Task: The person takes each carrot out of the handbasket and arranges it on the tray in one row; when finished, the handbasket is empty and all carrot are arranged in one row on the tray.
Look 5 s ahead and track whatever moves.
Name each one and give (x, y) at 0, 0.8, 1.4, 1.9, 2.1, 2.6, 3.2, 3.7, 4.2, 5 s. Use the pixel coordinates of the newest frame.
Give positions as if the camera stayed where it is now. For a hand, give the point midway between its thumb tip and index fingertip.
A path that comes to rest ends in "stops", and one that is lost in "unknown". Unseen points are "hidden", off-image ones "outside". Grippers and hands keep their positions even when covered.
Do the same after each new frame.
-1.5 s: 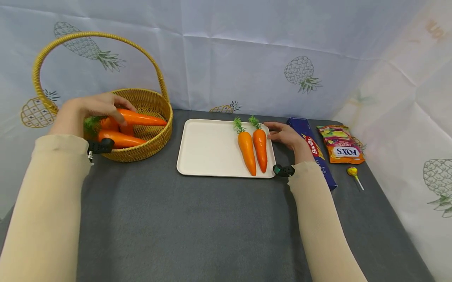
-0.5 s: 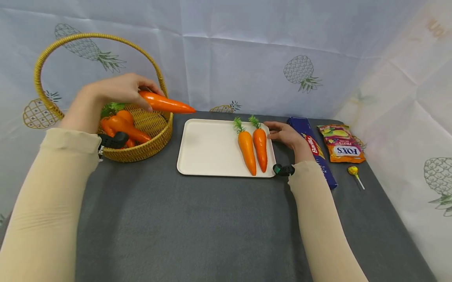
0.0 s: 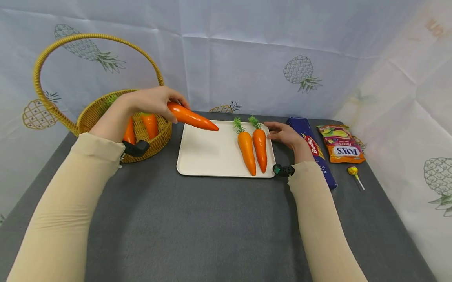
orange carrot with green top: (192, 118) (216, 141) (222, 140) (222, 142) (222, 144) (225, 146) (228, 147) (230, 153) (236, 153) (239, 152)
left hand: (181, 117) (207, 139) (212, 136) (214, 134) (215, 134) (217, 135) (222, 135) (225, 138) (230, 137) (232, 136)

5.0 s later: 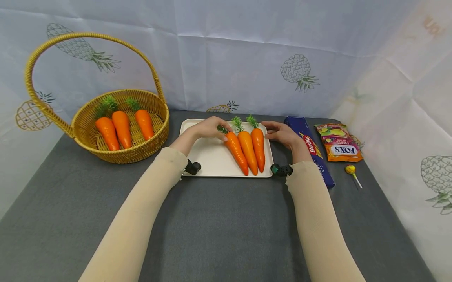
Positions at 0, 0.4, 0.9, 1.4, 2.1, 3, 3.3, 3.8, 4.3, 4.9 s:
left hand: (230, 136) (229, 133) (229, 128) (225, 118) (201, 98) (156, 85) (143, 83) (132, 85) (132, 97) (140, 105)

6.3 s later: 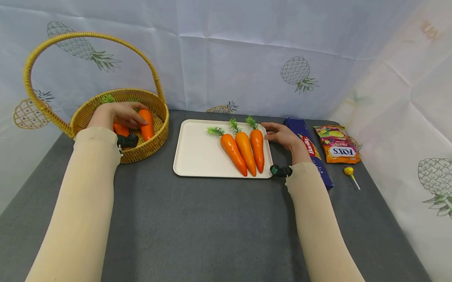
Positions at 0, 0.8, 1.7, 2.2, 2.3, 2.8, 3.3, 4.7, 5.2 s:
orange carrot with green top: (147, 125) (142, 123) (137, 100) (143, 97) (146, 98) (169, 108) (188, 122) (213, 148) (216, 151)
left hand: (145, 115) (143, 111) (131, 80) (132, 78) (135, 80) (160, 89) (183, 104) (212, 134) (215, 136)

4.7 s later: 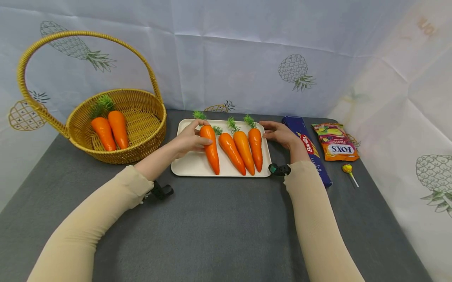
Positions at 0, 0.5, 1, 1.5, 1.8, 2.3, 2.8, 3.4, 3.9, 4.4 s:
orange carrot with green top: (210, 148) (214, 150) (216, 150) stops
left hand: (210, 133) (213, 135) (217, 136) (218, 136) (217, 136) (217, 137) (216, 138) (211, 133) (204, 122) (188, 102)

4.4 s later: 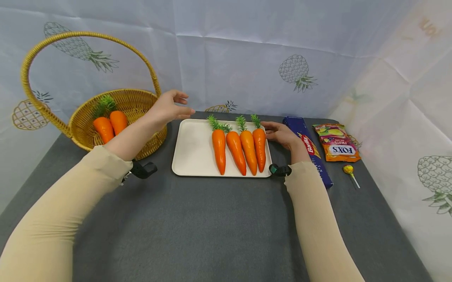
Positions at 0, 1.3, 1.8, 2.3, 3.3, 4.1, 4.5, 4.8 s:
orange carrot with green top: (119, 123) (119, 123) (119, 123) (119, 123) (119, 123) (126, 129) (128, 130) (130, 130)
left hand: (189, 102) (119, 80) (103, 83) (102, 91) unknown

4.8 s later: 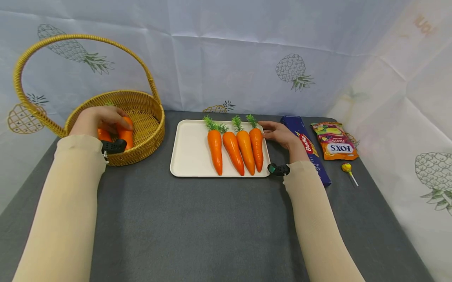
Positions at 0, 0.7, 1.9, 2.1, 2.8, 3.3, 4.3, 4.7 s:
orange carrot with green top: (126, 132) (129, 132) (137, 108) (144, 110) (171, 122) (184, 129) (197, 145) (201, 149)
left hand: (127, 124) (130, 122) (134, 89) (141, 89) (171, 101) (184, 110) (198, 128) (202, 132)

